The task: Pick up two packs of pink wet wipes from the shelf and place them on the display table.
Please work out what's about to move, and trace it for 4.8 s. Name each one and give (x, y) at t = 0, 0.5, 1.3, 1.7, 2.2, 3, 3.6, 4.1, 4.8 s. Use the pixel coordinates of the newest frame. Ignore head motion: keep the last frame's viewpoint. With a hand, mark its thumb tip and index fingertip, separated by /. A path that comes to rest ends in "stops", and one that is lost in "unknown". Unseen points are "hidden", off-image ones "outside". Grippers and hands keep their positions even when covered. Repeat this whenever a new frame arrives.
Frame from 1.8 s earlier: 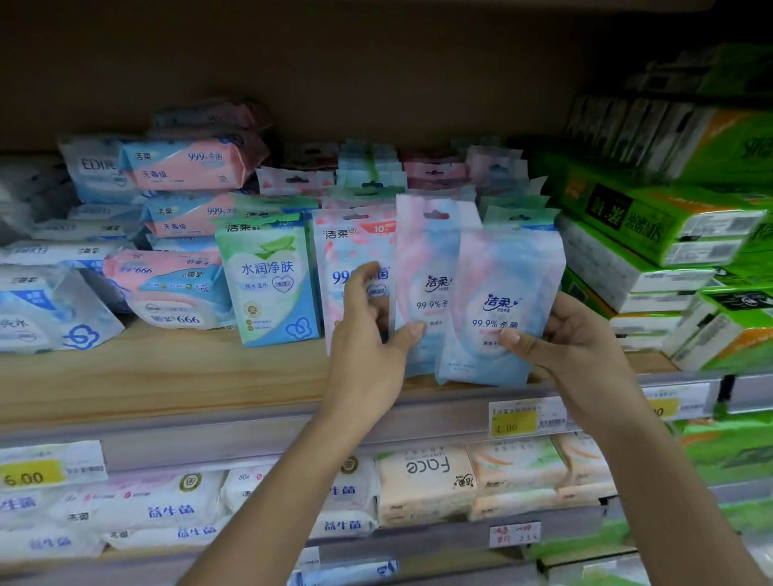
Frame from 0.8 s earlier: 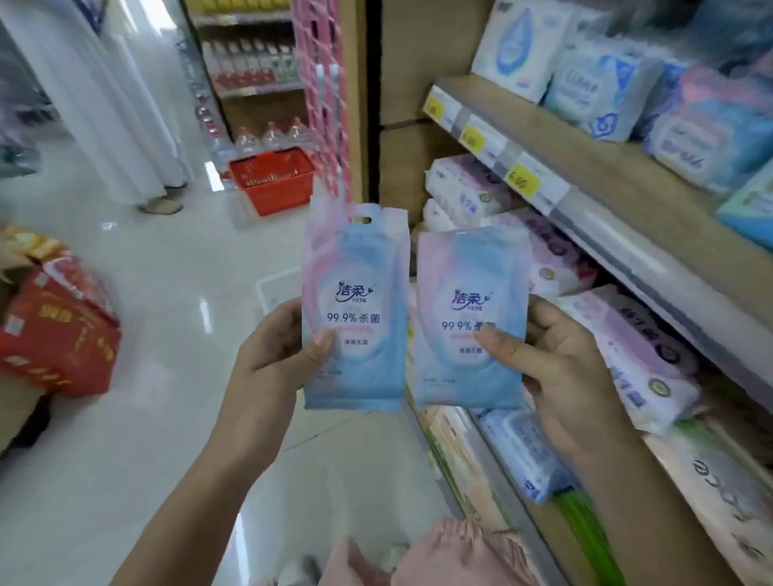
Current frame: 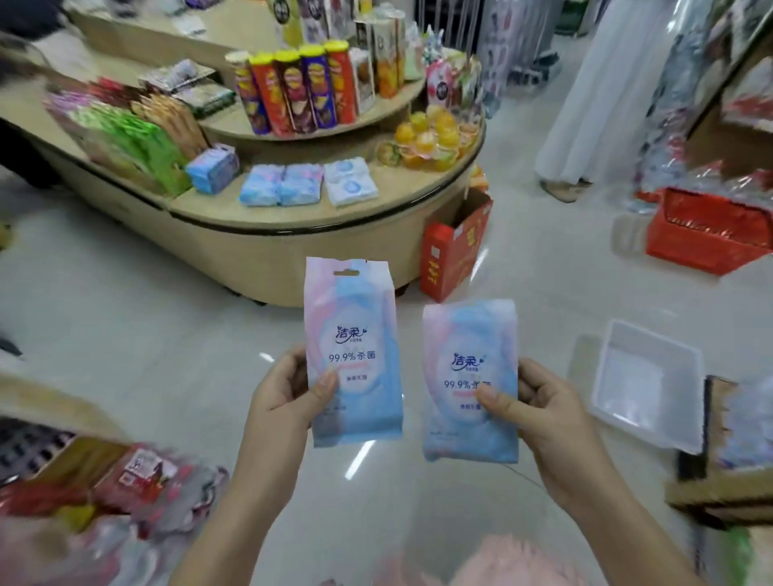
pastel pink-blue wet wipes pack: (353, 350) (267, 216) (185, 151) (207, 157) (200, 175) hidden hidden hidden hidden
pastel pink-blue wet wipes pack: (471, 381) (339, 208) (221, 123) (233, 132) (209, 157) (187, 183) (193, 183) (191, 183) (189, 173)
left hand: (332, 370)/(337, 350) (256, 227)/(257, 218) (176, 157)/(178, 152) (200, 160)/(200, 157) (199, 174)/(204, 177) (203, 197)/(198, 203) (192, 190)/(186, 192) (190, 189)/(188, 192) (210, 198)/(212, 201)
right hand: (476, 394)/(470, 371) (346, 227)/(352, 219) (226, 132)/(245, 150) (242, 146)/(247, 147) (217, 171)/(222, 171) (196, 191)/(206, 193) (207, 200)/(223, 204) (202, 198)/(213, 199) (244, 228)/(248, 232)

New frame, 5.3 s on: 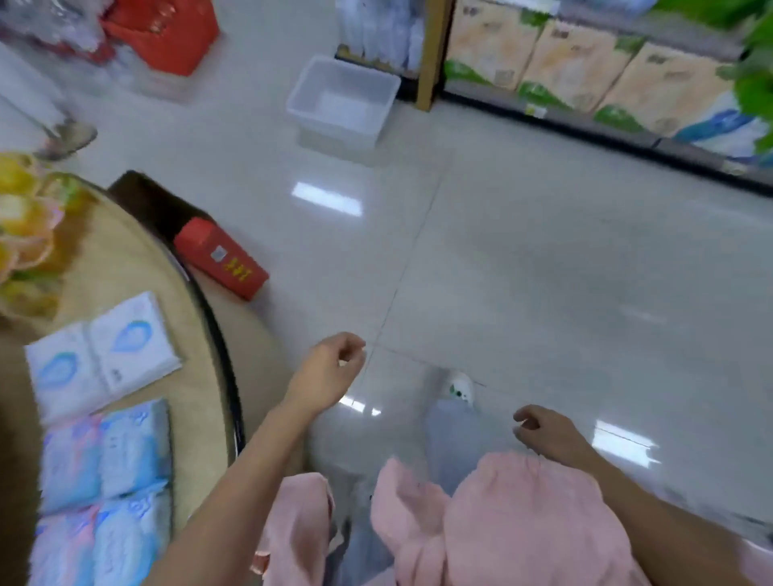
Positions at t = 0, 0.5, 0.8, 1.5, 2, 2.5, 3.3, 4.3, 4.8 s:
left hand: (364, 354)/(364, 349) (507, 218)/(514, 214) (534, 96)/(542, 93) outside outside outside outside outside outside
right hand: (519, 432)/(515, 423) (652, 202)/(644, 199) (670, 134)/(664, 133) outside outside outside outside outside outside

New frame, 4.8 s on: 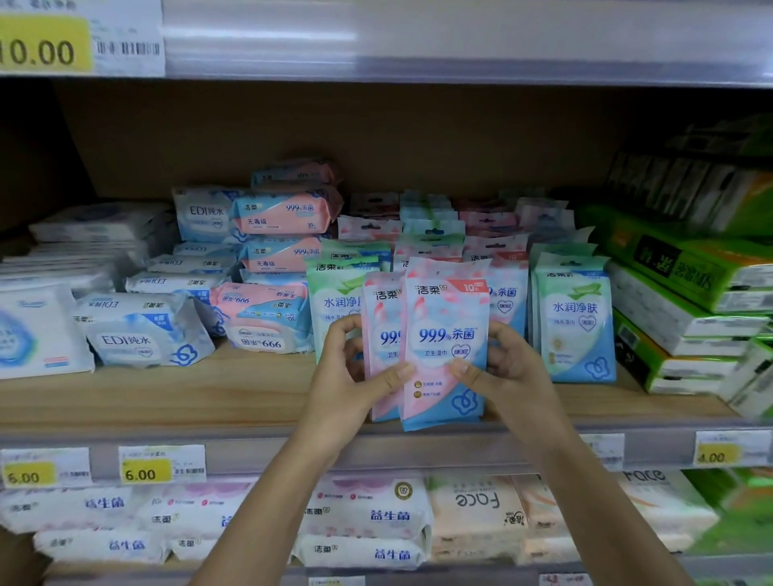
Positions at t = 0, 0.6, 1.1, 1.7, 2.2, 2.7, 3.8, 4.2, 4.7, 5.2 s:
pink 99.9% wet wipes pack: (385, 346) (219, 396) hidden hidden hidden hidden hidden hidden hidden hidden
pink 99.9% wet wipes pack: (444, 348) (351, 339) hidden hidden hidden hidden hidden hidden hidden hidden
left hand: (411, 370)/(380, 325) (188, 448)/(153, 399) unknown
right hand: (451, 367)/(458, 331) (360, 393)/(357, 334) unknown

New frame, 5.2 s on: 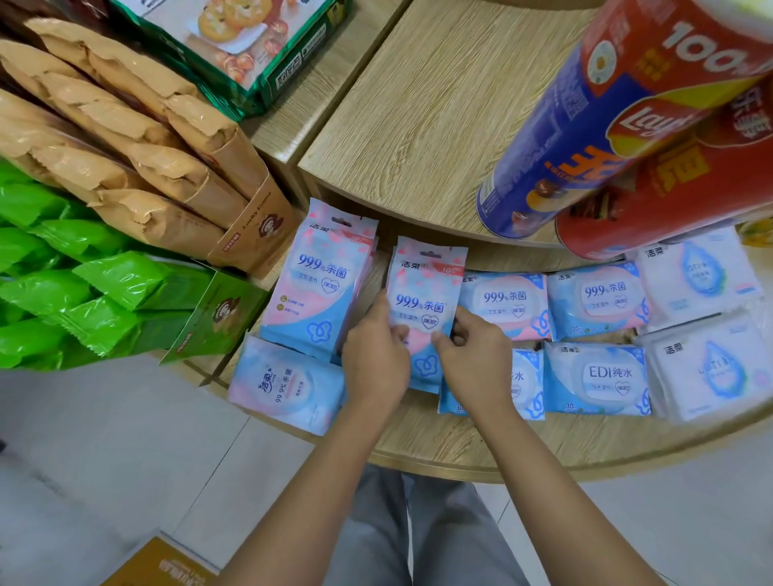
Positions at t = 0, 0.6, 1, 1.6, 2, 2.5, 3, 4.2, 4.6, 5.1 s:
pink 99.9% wet wipes pack: (422, 312) (406, 308) stops
left hand: (393, 329)/(393, 303) (392, 333)/(390, 298) (450, 407)/(460, 391) outside outside outside unknown
right hand: (441, 335)/(437, 331) (429, 324)/(444, 304) (538, 434)/(529, 418) outside outside outside outside unknown

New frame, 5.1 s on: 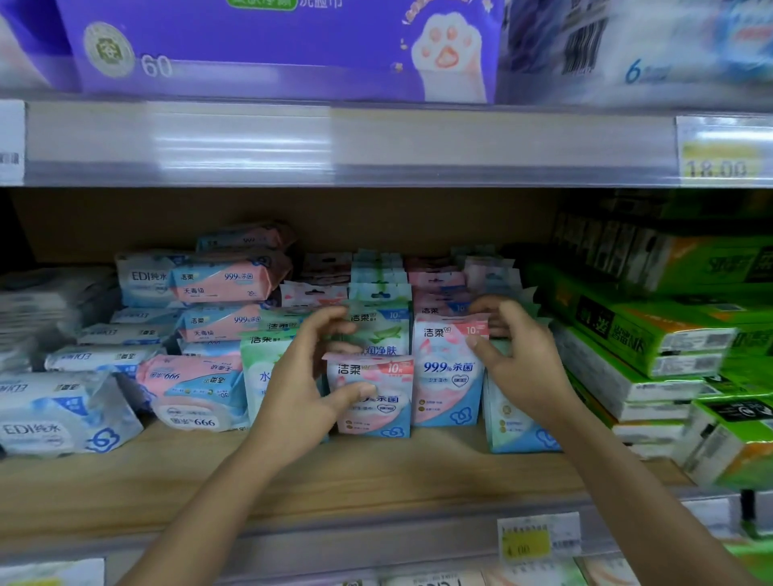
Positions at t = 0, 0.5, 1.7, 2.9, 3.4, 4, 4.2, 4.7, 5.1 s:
pink 99.9% wet wipes pack: (372, 394) (368, 404) (201, 516) hidden hidden hidden hidden hidden hidden
pink 99.9% wet wipes pack: (448, 370) (450, 373) (313, 448) hidden hidden hidden hidden hidden hidden
left hand: (376, 393)/(359, 327) (371, 412)/(353, 361) outside/(185, 516) unknown
right hand: (466, 337)/(468, 317) (460, 385)/(469, 328) (318, 464)/(306, 409) unknown

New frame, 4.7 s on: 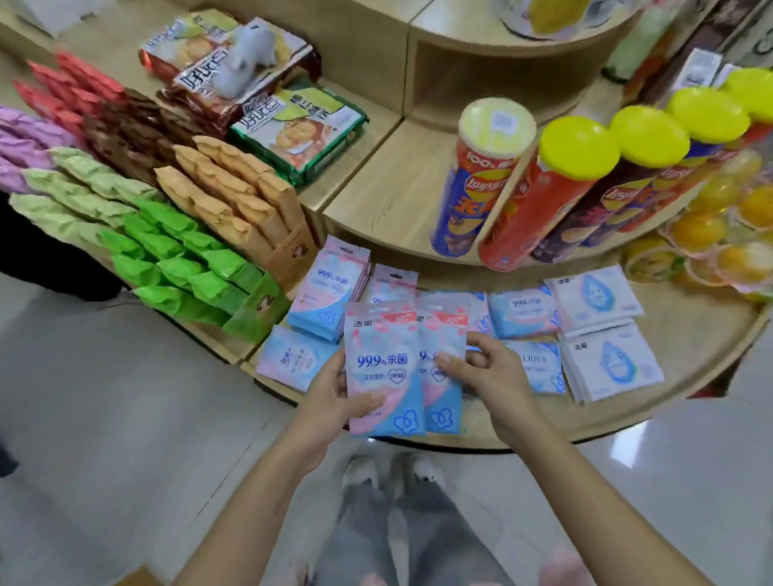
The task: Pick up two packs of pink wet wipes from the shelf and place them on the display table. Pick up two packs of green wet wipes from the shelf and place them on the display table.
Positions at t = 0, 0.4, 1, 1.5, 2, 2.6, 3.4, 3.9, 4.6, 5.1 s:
pink 99.9% wet wipes pack: (384, 369) (386, 354) (390, 293) (384, 305) (397, 306) (397, 306) hidden hidden hidden hidden
pink 99.9% wet wipes pack: (443, 366) (422, 357) hidden hidden hidden hidden hidden hidden hidden hidden
left hand: (391, 406)/(377, 358) (385, 385)/(385, 351) (388, 310)/(384, 291) (376, 321)/(371, 303) (394, 352)/(404, 328) outside unknown
right hand: (438, 360)/(443, 344) (416, 349)/(418, 336) (393, 306)/(403, 296) (386, 315)/(396, 308) (467, 383)/(463, 372) outside unknown

